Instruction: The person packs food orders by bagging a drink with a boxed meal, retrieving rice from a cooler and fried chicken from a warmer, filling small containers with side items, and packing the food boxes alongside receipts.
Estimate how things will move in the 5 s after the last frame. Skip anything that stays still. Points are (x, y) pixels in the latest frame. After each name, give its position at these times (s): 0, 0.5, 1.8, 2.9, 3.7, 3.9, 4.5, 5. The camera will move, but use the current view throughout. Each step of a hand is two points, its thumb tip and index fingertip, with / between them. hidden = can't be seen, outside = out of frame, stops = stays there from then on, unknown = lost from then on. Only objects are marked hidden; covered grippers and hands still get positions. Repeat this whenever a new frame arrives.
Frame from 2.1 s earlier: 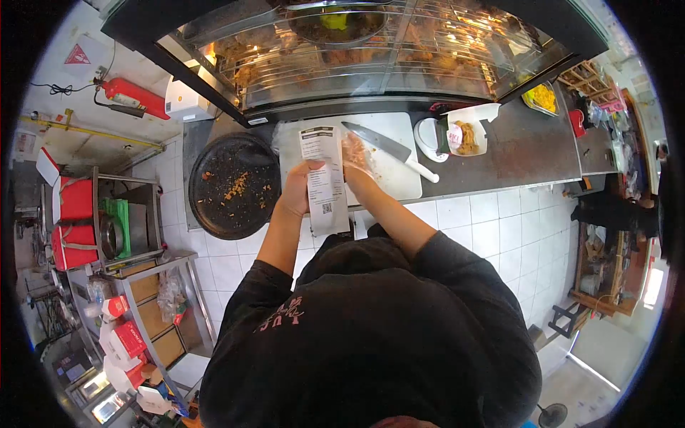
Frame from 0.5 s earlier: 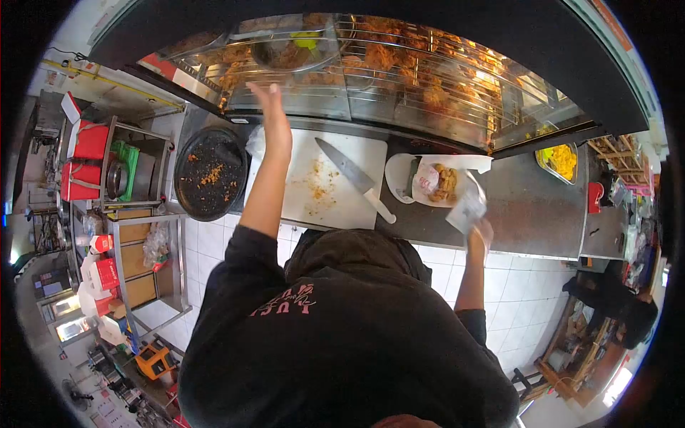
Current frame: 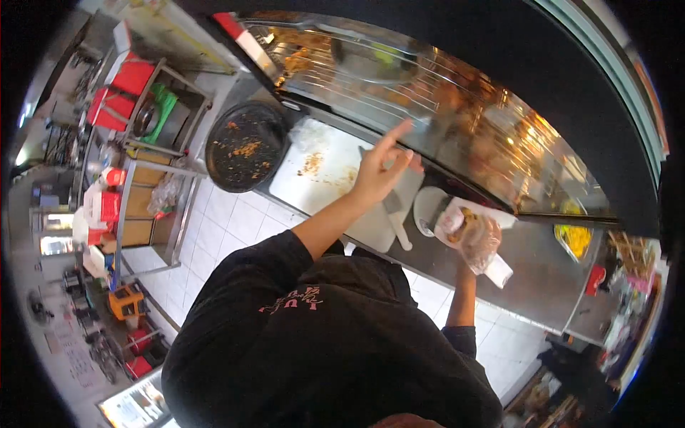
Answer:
left hand: (411, 155)/(402, 122) (222, 234)/(224, 224) (111, 242)/(111, 239) (73, 225)/(76, 226) (73, 228)/(77, 227) (73, 229)/(78, 228) (73, 229)/(77, 229) (70, 191)/(75, 191)
right hand: (473, 227)/(482, 217) (346, 129)/(352, 115) (87, 182)/(85, 181) (100, 181)/(99, 178) (101, 180)/(101, 178) (102, 181)/(102, 179) (85, 192)/(86, 190) (86, 169)/(85, 166)

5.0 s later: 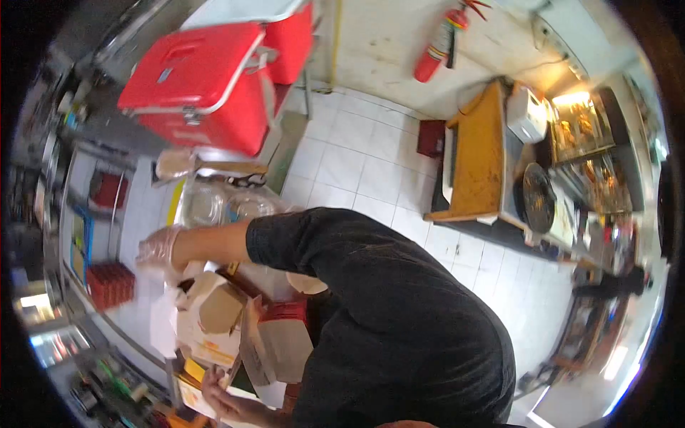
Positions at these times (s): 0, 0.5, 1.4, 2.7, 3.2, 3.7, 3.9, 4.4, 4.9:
bagged stack of small plastic containers: hidden hidden (176, 242) (172, 263) (179, 252) (183, 257) (189, 259) stops
left hand: (207, 389)/(212, 373) (247, 346)/(239, 332) (189, 251)/(153, 239) (162, 279)/(176, 263) (158, 263)/(157, 261) (153, 265)/(153, 267) (154, 269)/(154, 272) (155, 277)/(158, 280) (163, 275)/(158, 276)
right hand: (175, 278)/(157, 266) (182, 281)/(166, 269) (175, 184)/(178, 223) (182, 285)/(146, 260) (177, 267)/(157, 236) (160, 257)/(158, 251) (160, 264)/(162, 253) (158, 268)/(163, 258) (162, 261)/(164, 254)

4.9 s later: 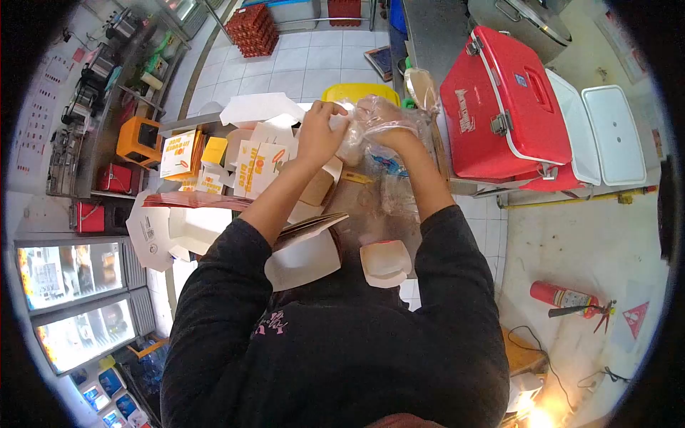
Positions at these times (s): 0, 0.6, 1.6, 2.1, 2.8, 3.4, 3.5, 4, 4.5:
left hand: (344, 115)/(339, 109) (344, 121)/(342, 118) (330, 120)/(328, 124) (328, 117)/(319, 120) (328, 110)/(327, 102) (337, 112)/(332, 108) (340, 110)/(335, 107) (359, 145)/(348, 114) (353, 153)/(344, 122)
right hand: (359, 113)/(363, 111) (350, 122)/(359, 118) (366, 115)/(374, 110) (346, 135)/(345, 123) (361, 156)/(364, 147) (361, 168)/(351, 156) (368, 168)/(355, 156) (362, 174)/(358, 160) (377, 156)/(389, 132)

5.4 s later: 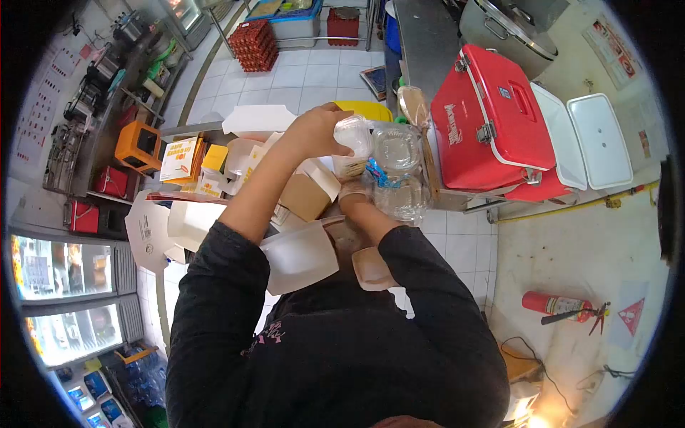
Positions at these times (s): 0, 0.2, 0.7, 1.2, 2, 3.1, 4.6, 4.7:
small clear plastic container: (352, 132) (347, 124) (355, 117) (382, 382) outside outside stops
yellow utility knife: hidden hidden (389, 196) (460, 391) hidden hidden hidden hidden
left hand: (347, 154)/(350, 115) (347, 150)/(343, 111) (356, 150)/(362, 104) (384, 397)/(399, 355) outside outside stops
right hand: (343, 188)/(346, 185) (343, 190)/(349, 186) (389, 225)/(398, 217) (459, 390)/(459, 383) outside outside outside outside

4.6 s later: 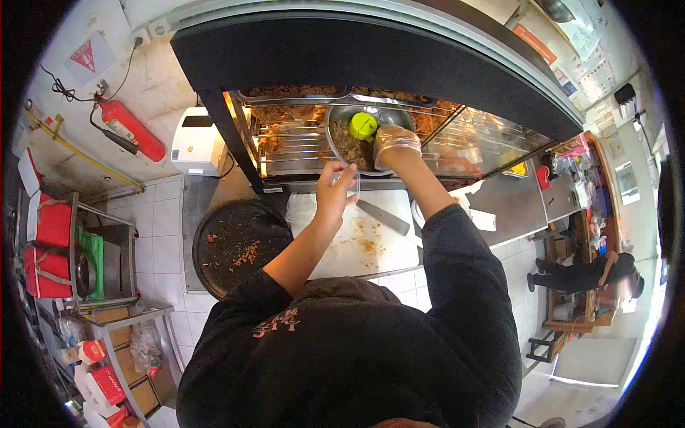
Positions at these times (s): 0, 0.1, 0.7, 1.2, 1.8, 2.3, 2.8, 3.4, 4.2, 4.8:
steel mixing bowl: (369, 135) (368, 135) (364, 134) (373, 138) (375, 136) (364, 149) (346, 178) (313, 219) (222, 245) (217, 237)
yellow-green scoop: (363, 125) (361, 122) (356, 152) (386, 143) (355, 147) (345, 150) (347, 187) (301, 230) (218, 238) (200, 241)
small clear plastic container: (346, 183) (345, 182) (338, 182) (347, 182) (351, 183) (340, 207) (327, 233) (313, 270) (211, 301) (203, 253)
left hand: (354, 168)/(349, 170) (353, 168)/(347, 170) (347, 166)/(342, 169) (354, 168)/(349, 170) (359, 172)/(357, 173) (342, 186)/(340, 190) (329, 217)/(327, 221) (318, 258)/(313, 262) (209, 285)/(213, 287) (185, 238)/(202, 230)
right hand: (386, 153)/(387, 146) (385, 149)/(388, 142) (394, 151)/(391, 146) (399, 167)/(402, 159) (370, 174)/(374, 170) (385, 160)/(378, 154) (374, 209)/(372, 202) (320, 221)/(323, 225) (236, 237)/(239, 246) (225, 260)/(213, 250)

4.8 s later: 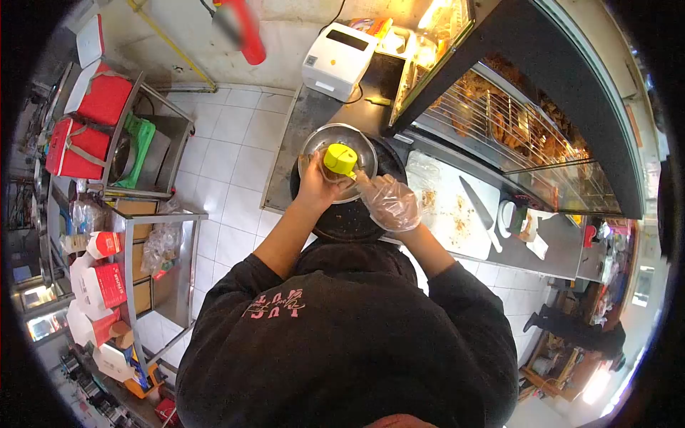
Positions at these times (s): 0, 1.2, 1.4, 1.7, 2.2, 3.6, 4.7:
yellow-green scoop: (340, 159) (318, 159) (337, 186) (339, 148) (353, 152) (319, 176) (347, 173)
small clear plastic container: (333, 173) (302, 206) (299, 202) (306, 210) (309, 214) (308, 188) (292, 176)
left hand: (318, 150)/(340, 149) (289, 191)/(301, 184) (287, 190)/(300, 182) (292, 194)/(304, 186) (298, 194)/(303, 183) (296, 170)/(314, 166) (287, 164)/(300, 154)
right hand: (372, 190)/(366, 175) (340, 178)/(337, 170) (357, 191)/(355, 188) (351, 165)/(352, 163) (363, 172)/(363, 168) (359, 204)/(350, 189) (403, 193)/(411, 186)

